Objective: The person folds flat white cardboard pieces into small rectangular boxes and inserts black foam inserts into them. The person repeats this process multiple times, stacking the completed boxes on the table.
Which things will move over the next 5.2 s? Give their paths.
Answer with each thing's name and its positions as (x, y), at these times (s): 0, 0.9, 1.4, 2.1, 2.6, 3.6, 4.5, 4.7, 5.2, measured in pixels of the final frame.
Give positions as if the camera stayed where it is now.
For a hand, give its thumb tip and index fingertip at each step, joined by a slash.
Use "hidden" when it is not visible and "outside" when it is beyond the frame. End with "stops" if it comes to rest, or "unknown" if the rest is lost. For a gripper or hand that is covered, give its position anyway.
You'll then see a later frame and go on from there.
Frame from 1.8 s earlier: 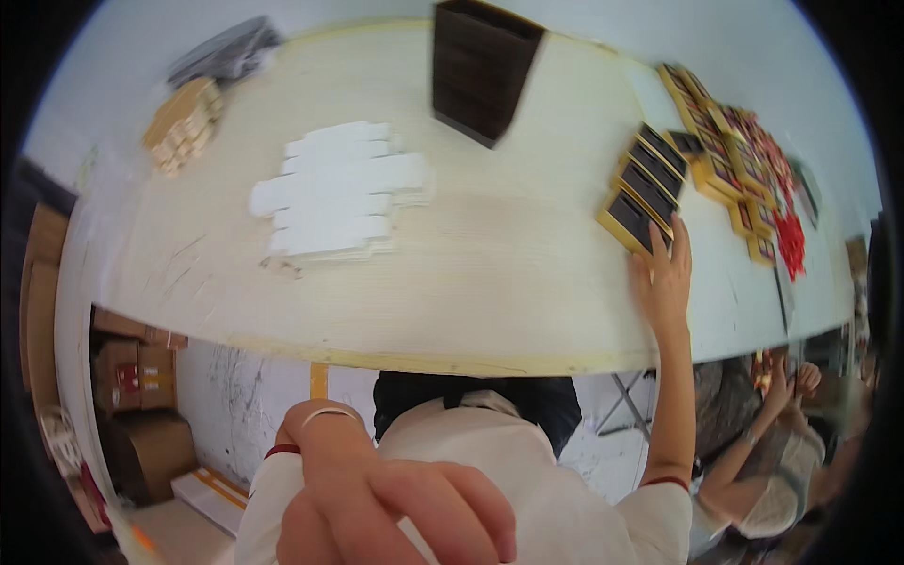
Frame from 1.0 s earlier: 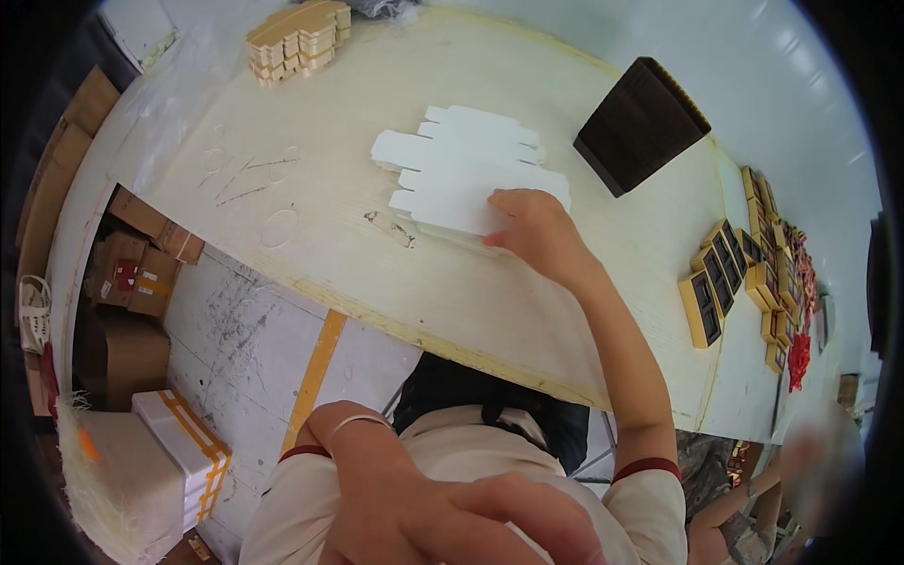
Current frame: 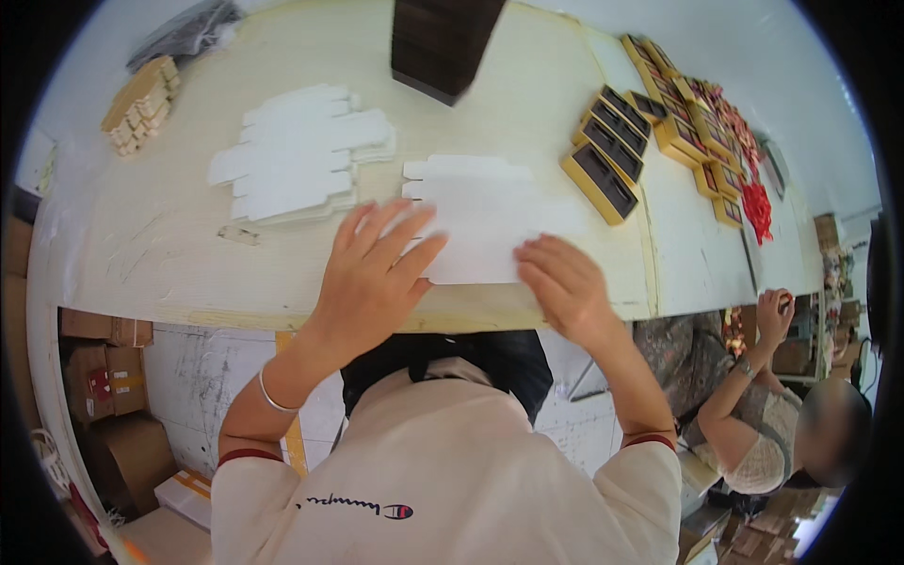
white and gold cardboard box blank: (469, 222) (465, 213) (492, 214) (476, 263) (474, 257) (482, 247) (468, 257) (471, 257) (475, 251)
left hand: (429, 274)/(435, 241) (445, 259)/(437, 251) (461, 249)/(462, 210) (453, 231)/(467, 228) (454, 310)/(454, 293) (445, 273)/(474, 254) (466, 317)/(461, 315) (472, 315)/(464, 308) (470, 297)/(475, 264)
right hand: (530, 279)/(523, 267) (491, 267)/(487, 253) (473, 295)/(471, 261) (500, 278)/(503, 259) (488, 307)/(486, 293) (496, 302)/(494, 287) (504, 343)/(481, 303) (490, 337)/(479, 312) (477, 319)/(480, 300)

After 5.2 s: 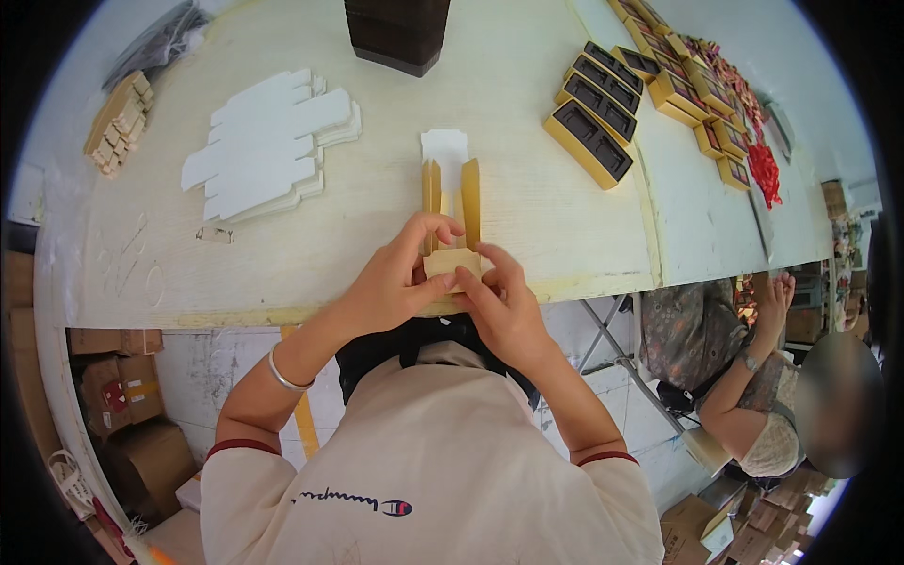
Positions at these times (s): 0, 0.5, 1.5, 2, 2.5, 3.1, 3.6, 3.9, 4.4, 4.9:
white and gold cardboard box blank: (451, 226) (461, 226) (439, 223) (426, 239) (443, 235) (450, 226) (436, 226) (416, 223) (418, 229) (460, 237)
black box insert: hidden hidden hidden hidden hidden hidden outside outside (451, 153) (482, 209)
left hand: (449, 276)/(451, 240) (439, 291)/(437, 281) (426, 284)/(423, 265) (430, 296)/(431, 292) (438, 277)/(434, 245) (422, 288)/(417, 273) (431, 274)/(416, 234) (415, 285)/(398, 232) (392, 266)/(395, 195) (426, 258)/(448, 192)
right hand: (462, 298)/(461, 278) (469, 310)/(457, 285) (464, 276)/(467, 263) (483, 325)/(452, 299) (451, 294)/(454, 267) (458, 293)/(457, 285) outside outside (530, 129)/(535, 141) (501, 170)/(531, 177)

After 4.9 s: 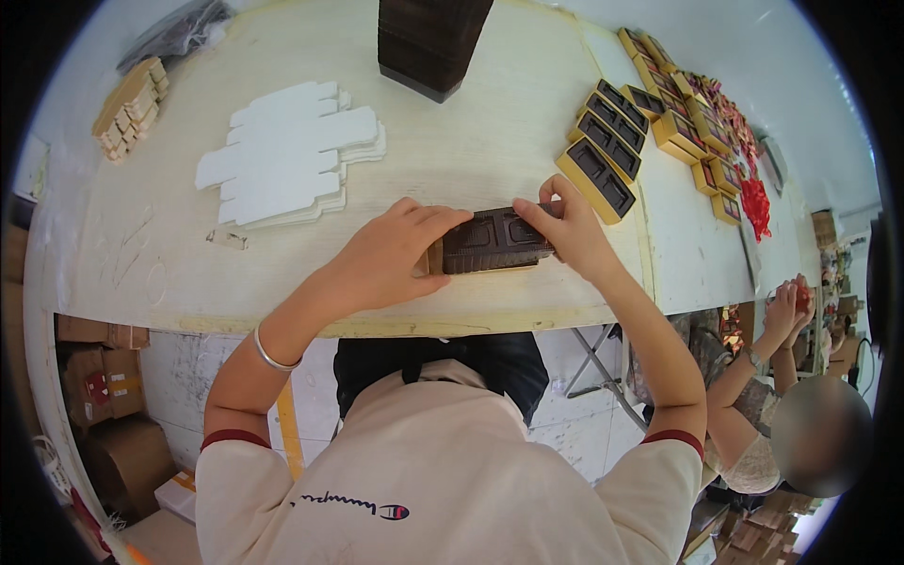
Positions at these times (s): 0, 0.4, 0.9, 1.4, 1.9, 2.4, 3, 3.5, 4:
white and gold cardboard box blank: (476, 263) (480, 268) (484, 266) (468, 258) (465, 254) (580, 183) (593, 177) stops
black box insert: (497, 237) (483, 251) (487, 254) (474, 248) (470, 244) (584, 174) (594, 170) stops
white and gold cardboard box blank: (285, 153) (285, 153) (285, 153) (285, 153) (285, 153) (285, 153) (282, 152) (287, 123) (437, 215)
left hand: (441, 280)/(467, 219) (433, 281)/(464, 222) (453, 285)/(475, 212) (466, 302)/(499, 221) (461, 291)/(493, 219) (426, 220)/(437, 160) (290, 215)/(274, 183) (259, 183)/(265, 173) (437, 247)/(437, 237)
right hand: (516, 201)/(542, 209) (520, 283)/(512, 243) (527, 306)/(522, 259) (511, 299)/(494, 266) (487, 279)/(494, 240) (595, 215)/(608, 188) (531, 193)/(531, 174) (543, 182)/(548, 162) (523, 230)/(525, 201)

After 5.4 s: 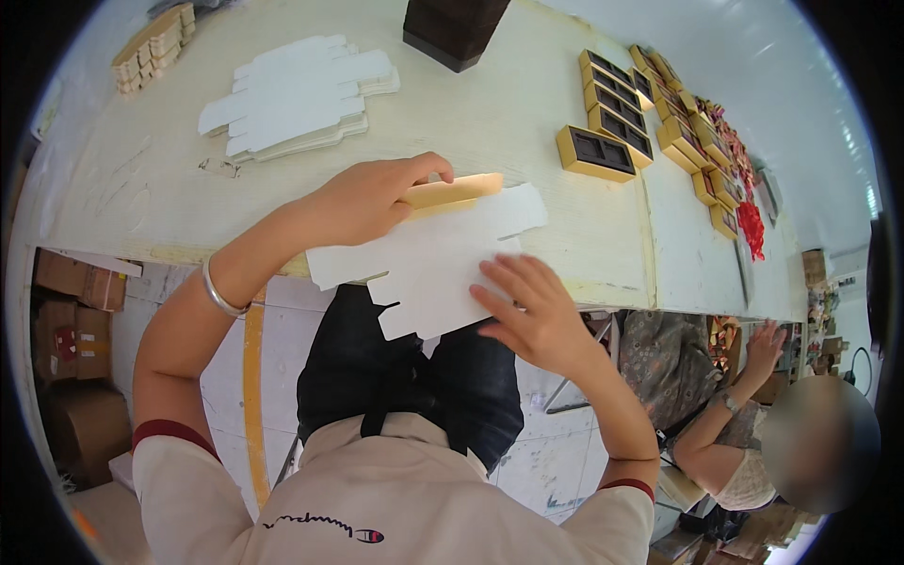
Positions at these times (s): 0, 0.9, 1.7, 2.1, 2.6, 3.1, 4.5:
white and gold cardboard box blank: (435, 251) (460, 241) (451, 240) (450, 229) (441, 210) (443, 196) (437, 220)
left hand: (403, 206)/(437, 181) (431, 260)/(415, 239) (390, 309)/(428, 262) (427, 299)/(430, 262) (437, 265)/(411, 256) (439, 234)/(439, 213) (426, 276)/(416, 254)
right hand: (492, 323)/(478, 289) (455, 262)/(453, 254) (446, 301)/(459, 268) (451, 285)/(459, 272) (461, 314)/(455, 267) (449, 246)/(459, 229) (451, 269)/(461, 258)

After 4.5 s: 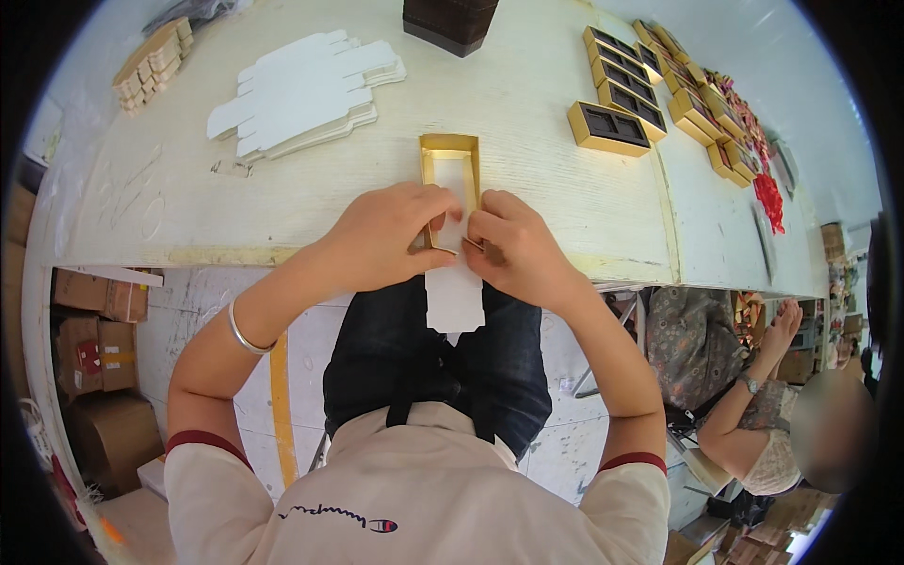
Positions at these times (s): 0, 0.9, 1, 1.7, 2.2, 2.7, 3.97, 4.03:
white and gold cardboard box blank: (452, 202) (447, 189) (448, 183) (448, 181) (451, 173) (448, 175) (451, 153) (456, 159)
left hand: (445, 260)/(433, 239) (449, 252)/(453, 229) (446, 246)/(448, 231) (444, 240)/(447, 211) (438, 216)/(444, 177) (423, 236)/(420, 228) (425, 188)/(437, 110) (426, 189)/(439, 113)
right hand: (470, 252)/(479, 240) (480, 244)/(474, 231) (473, 247)/(466, 227) (456, 232)/(472, 197) (454, 227)/(459, 205) (454, 243)/(447, 231) outside outside

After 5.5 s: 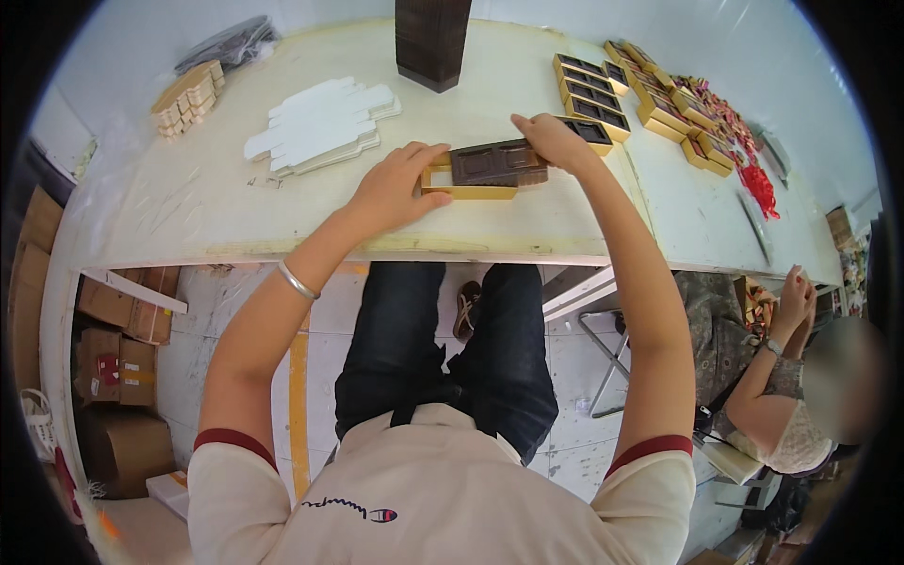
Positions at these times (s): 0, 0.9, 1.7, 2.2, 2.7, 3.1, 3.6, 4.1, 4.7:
white and gold cardboard box blank: (468, 181) (458, 185) (441, 192) (438, 183) (433, 184) (578, 155) (575, 144) stops
black box insert: (499, 162) (462, 170) (442, 181) (439, 174) (434, 175) (581, 148) (578, 137) stops
left hand: (447, 199)/(447, 140) (453, 198)/(446, 142) (429, 211)/(463, 164) (449, 222)/(461, 164) (445, 236)/(444, 160) (224, 254)/(345, 360) outside (752, 310)/(719, 426) (323, 168)/(321, 148)
right hand: (505, 116)/(529, 150) (487, 183)/(481, 167) (467, 207)/(450, 185) (473, 214)/(457, 187) (452, 232)/(457, 186) (591, 178)/(602, 156) (564, 184)/(576, 162) (565, 188)/(576, 168) (563, 199)/(572, 179)

